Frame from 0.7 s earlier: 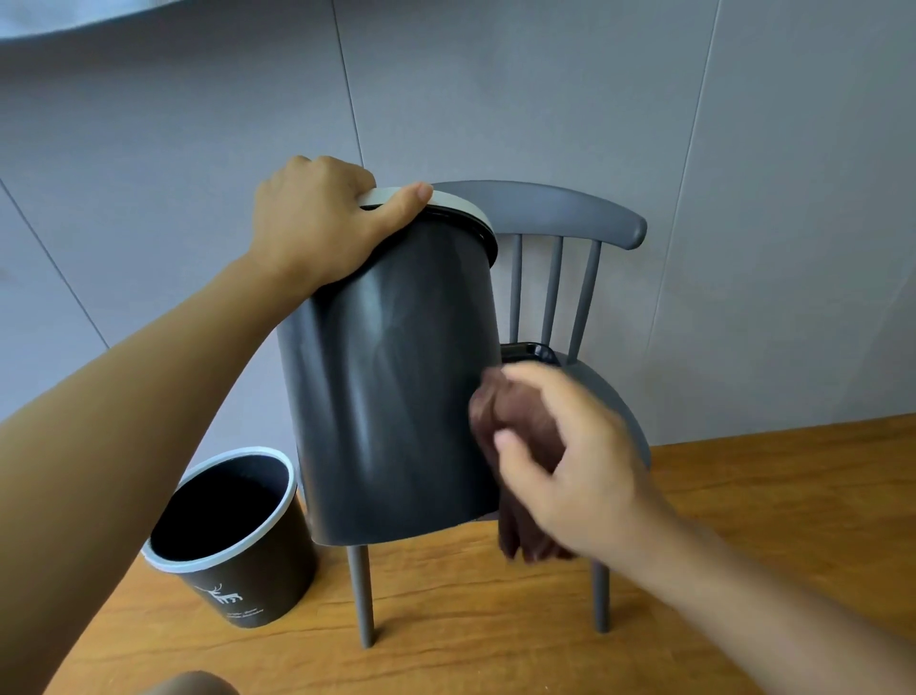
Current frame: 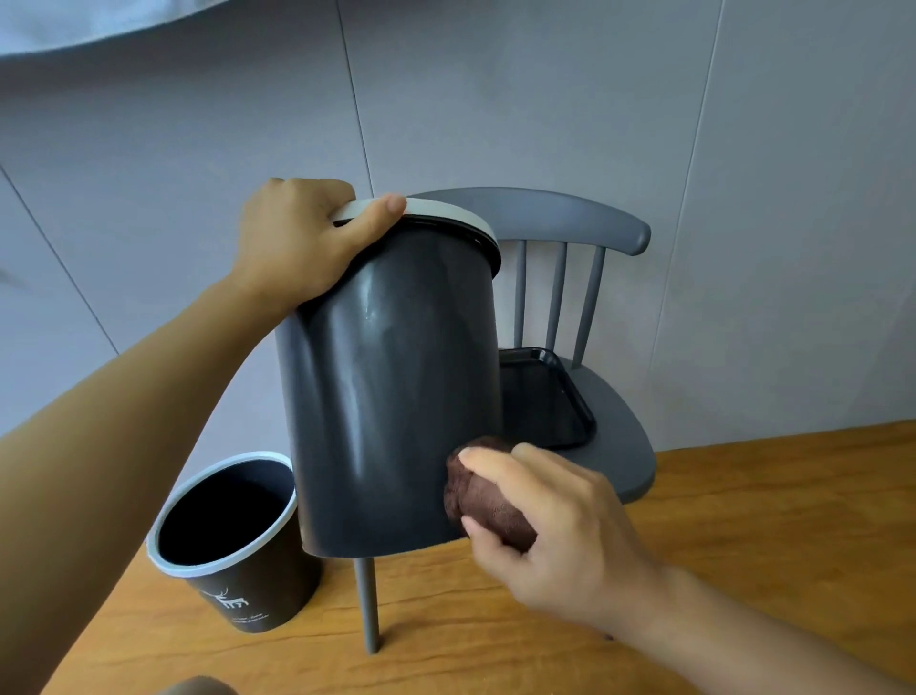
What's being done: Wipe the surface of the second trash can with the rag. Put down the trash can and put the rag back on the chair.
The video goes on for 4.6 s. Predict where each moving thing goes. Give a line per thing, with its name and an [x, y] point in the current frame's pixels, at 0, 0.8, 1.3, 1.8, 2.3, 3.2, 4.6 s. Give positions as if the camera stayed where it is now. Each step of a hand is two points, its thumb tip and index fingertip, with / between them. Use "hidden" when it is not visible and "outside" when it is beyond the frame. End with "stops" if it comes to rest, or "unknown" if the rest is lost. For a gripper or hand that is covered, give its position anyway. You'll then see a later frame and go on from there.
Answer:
black trash can with pale rim: [394, 383] [386, 420] [362, 411] [29, 451] outside [0, 694] [90, 528]
dark brown rag: [484, 499] [426, 304] [444, 351] [280, 439] [35, 624] outside [428, 325]
left hand: [392, 194]/[312, 227] [355, 210]/[282, 255] [291, 211]/[225, 263] outside outside outside [403, 317]/[399, 304]
right hand: [472, 511]/[470, 445] [402, 307]/[416, 257] [417, 351]/[429, 312] [224, 384]/[230, 348] outside outside/[62, 692] [410, 311]/[408, 291]

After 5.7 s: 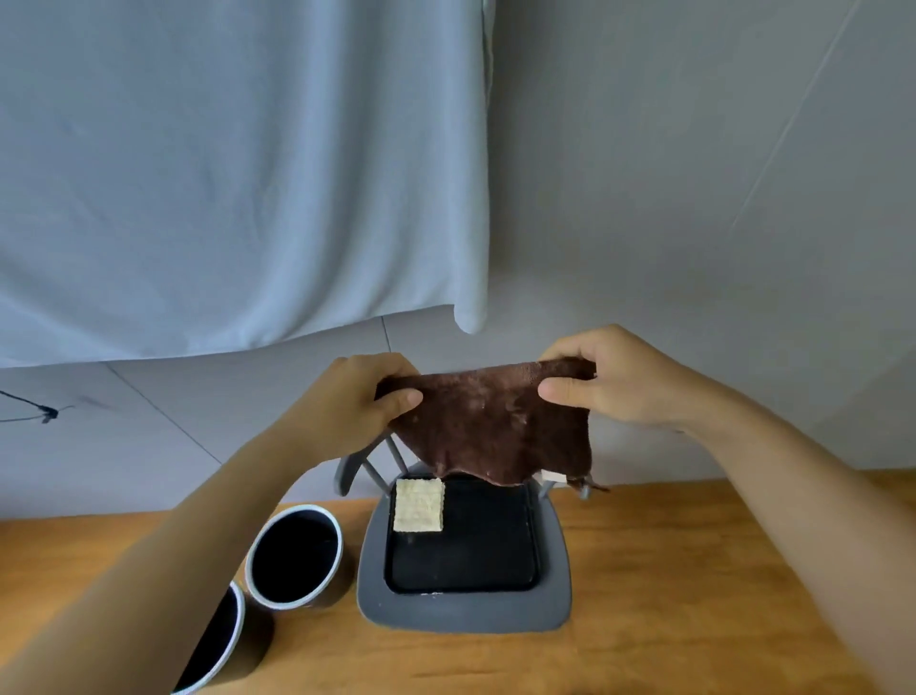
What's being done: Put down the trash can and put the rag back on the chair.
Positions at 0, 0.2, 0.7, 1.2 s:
dark brown rag: [491, 421] [474, 441] [475, 504] [481, 504]
left hand: [411, 392]/[418, 393] [410, 413]/[410, 414] [433, 490]/[441, 481] [444, 489]/[451, 484]
right hand: [537, 389]/[535, 387] [535, 416]/[525, 412] [519, 496]/[512, 497] [513, 492]/[508, 486]

